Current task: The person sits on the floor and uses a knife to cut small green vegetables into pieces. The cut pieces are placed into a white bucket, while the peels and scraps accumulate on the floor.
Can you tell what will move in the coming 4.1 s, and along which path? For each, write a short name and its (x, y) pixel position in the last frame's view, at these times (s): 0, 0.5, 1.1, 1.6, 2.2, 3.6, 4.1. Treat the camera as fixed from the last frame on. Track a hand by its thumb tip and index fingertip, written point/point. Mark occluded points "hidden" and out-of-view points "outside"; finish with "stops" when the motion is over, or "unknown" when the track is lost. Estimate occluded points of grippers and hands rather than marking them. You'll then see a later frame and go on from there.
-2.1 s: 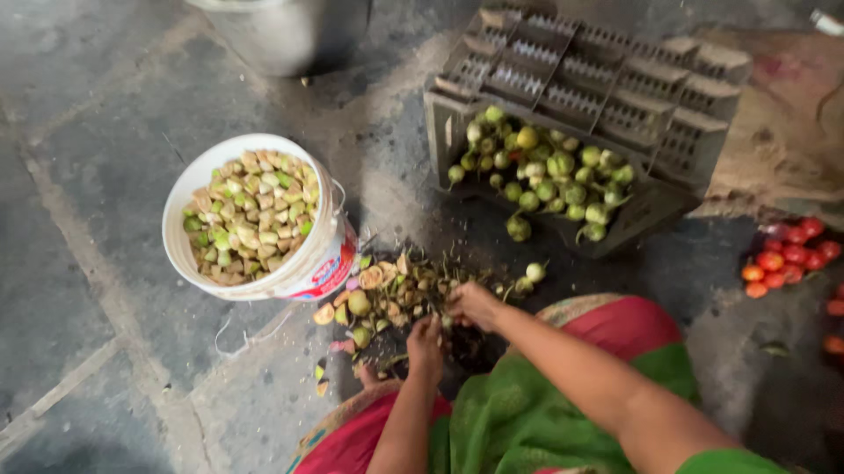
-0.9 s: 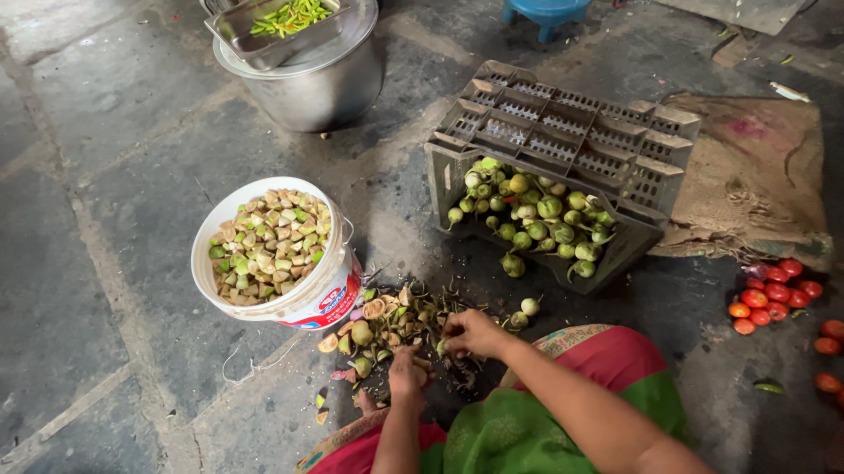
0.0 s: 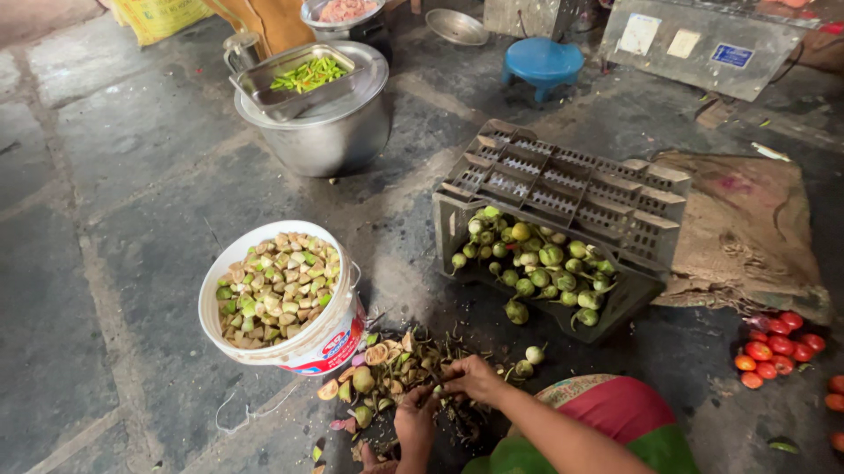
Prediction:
small green eggplant: (438, 390) (447, 402) (442, 399) (445, 393) (460, 401) (453, 391) (442, 367)
left hand: (435, 395)/(434, 392) (448, 403)/(442, 401) (444, 396)/(444, 392) (442, 396)/(437, 396) (459, 405)/(453, 402) (453, 401)/(446, 391) (430, 381)/(425, 376)
right hand: (439, 387)/(435, 384) (445, 387)/(445, 384) (445, 392)/(441, 389) (449, 386)/(440, 381) (449, 393)/(450, 390) (467, 391)/(457, 382) (456, 359)/(452, 359)

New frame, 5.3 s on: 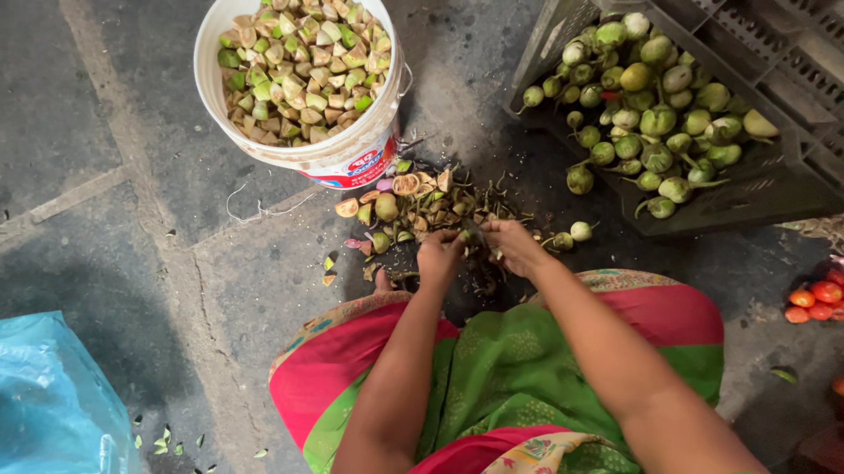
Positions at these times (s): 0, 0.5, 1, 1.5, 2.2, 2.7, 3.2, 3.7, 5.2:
small green eggplant: (468, 237) (465, 248) (470, 239) (470, 245) (446, 280) (319, 84) hidden hidden hidden
small white and green eggplant: (580, 230) (580, 230) (580, 230) (580, 230) (580, 230) (548, 228) (519, 227) (473, 249) (462, 246)
left hand: (465, 239)/(457, 239) (468, 255)/(463, 237) (465, 244)/(463, 231) (458, 240)/(460, 237) (450, 250)/(467, 255) (296, 66)/(306, 51) (458, 231)/(458, 226) (479, 262)/(467, 239) (457, 257)/(456, 235)
right hand: (479, 232)/(477, 236) (486, 242)/(483, 236) (475, 248)/(472, 235) (476, 237)/(471, 233) (453, 283)/(446, 271) (551, 216)/(570, 211) (515, 212)/(513, 206) (481, 249)/(481, 227) (473, 251)/(472, 232)

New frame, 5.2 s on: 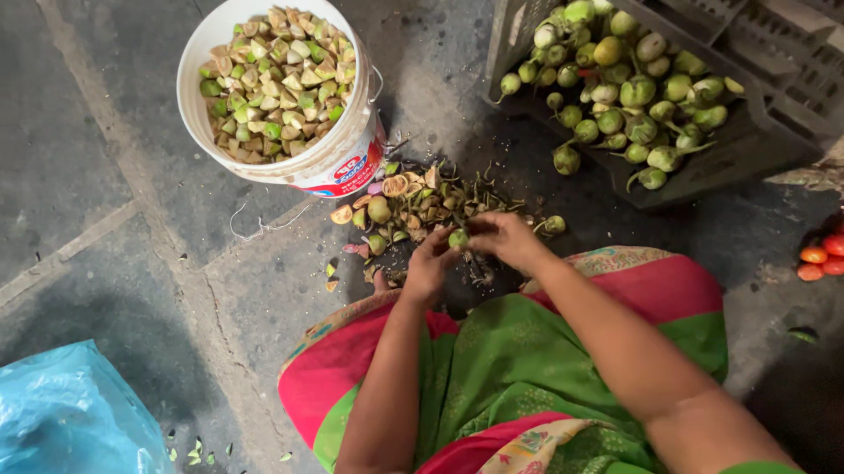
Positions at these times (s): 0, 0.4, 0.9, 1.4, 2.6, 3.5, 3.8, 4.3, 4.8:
small white and green eggplant: (458, 240) (465, 237) (458, 236) (456, 226) (461, 231) (465, 226) (450, 232) (459, 233) (478, 246)
left hand: (458, 251)/(456, 230) (464, 251)/(456, 227) (456, 247)/(458, 241) (453, 228)/(453, 223) (464, 236)/(459, 228) (423, 220)/(428, 217) (438, 233)/(438, 224) (454, 240)/(453, 231) (470, 249)/(457, 238)
right hand: (472, 244)/(470, 224) (476, 244)/(467, 225) (469, 237)/(460, 231) (462, 221)/(458, 217) (476, 231)/(470, 217) (467, 222)/(464, 214) (454, 230)/(451, 226) (469, 230)/(468, 229) (471, 230)/(470, 234)

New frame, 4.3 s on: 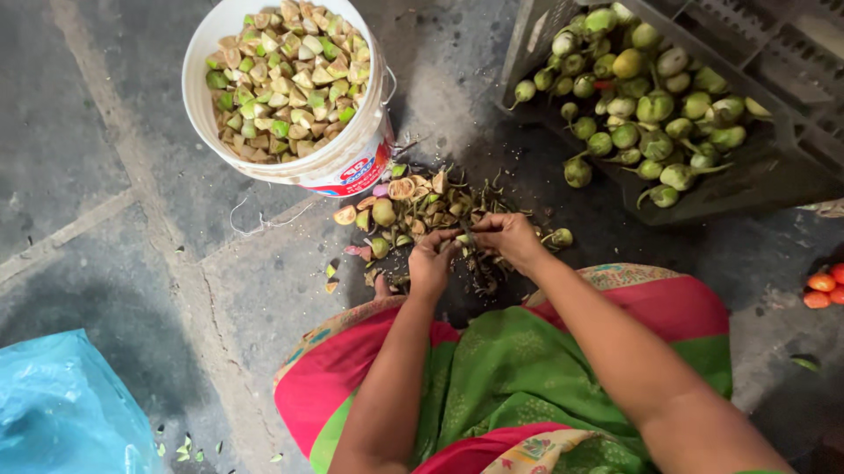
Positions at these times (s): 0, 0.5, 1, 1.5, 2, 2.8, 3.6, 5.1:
small white and green eggplant: (463, 240) (480, 251) (469, 244) (467, 237) (478, 252) (467, 240) stops
left hand: (457, 245)/(456, 236) (472, 255)/(459, 243) (474, 255)/(457, 236) (461, 241)/(457, 234) (477, 259)/(463, 250) (462, 250)/(460, 230) (461, 247)/(455, 239) (462, 240)/(459, 239)

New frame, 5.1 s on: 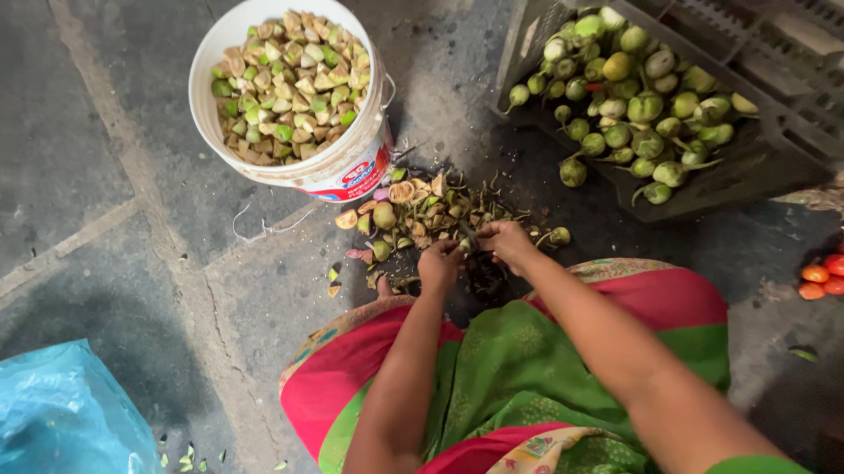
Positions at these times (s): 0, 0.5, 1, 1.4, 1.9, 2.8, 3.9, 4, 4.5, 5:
round green striped eggplant: (572, 172) (572, 172) (572, 172) (572, 172) (572, 172) (559, 171) (453, 244) (453, 245) (465, 249) (468, 246)
left hand: (462, 244)/(458, 243) (470, 258)/(466, 242) (463, 248)/(459, 236) (453, 245)/(454, 239) (457, 258)/(473, 261) (349, 174)/(364, 178) (445, 264)/(441, 233) (441, 260)/(440, 233) (458, 260)/(457, 236) (464, 262)/(456, 235)
right hand: (476, 239)/(477, 239) (489, 240)/(486, 230) (475, 241)/(472, 232) (467, 236)/(466, 233) (457, 300)/(448, 274) (554, 169)/(549, 165) (467, 240)/(465, 231) (465, 242)/(463, 233) (476, 261)/(466, 235) (480, 255)/(467, 230)

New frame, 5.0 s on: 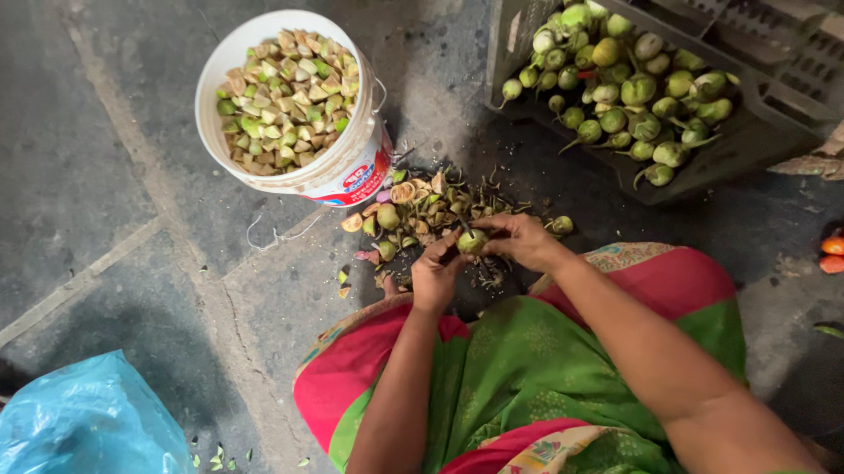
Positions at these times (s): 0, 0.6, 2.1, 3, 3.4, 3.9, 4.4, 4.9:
round green striped eggplant: (471, 241) (474, 249) (468, 238) (454, 199) (471, 237) (468, 238) (471, 246) (478, 245)
left hand: (470, 257)/(460, 231) (463, 243)/(469, 247) (475, 250)/(463, 230) (436, 224)/(432, 215) (479, 245)/(470, 227) (474, 245)/(467, 233) (467, 245)/(472, 248) (479, 251)/(476, 243)
right hand: (486, 249)/(471, 226) (474, 237)/(472, 244) (486, 240)/(478, 225) (489, 192)/(485, 184) (488, 238)/(483, 223) (488, 239)/(481, 228) (482, 238)/(483, 246) (488, 246)/(489, 239)

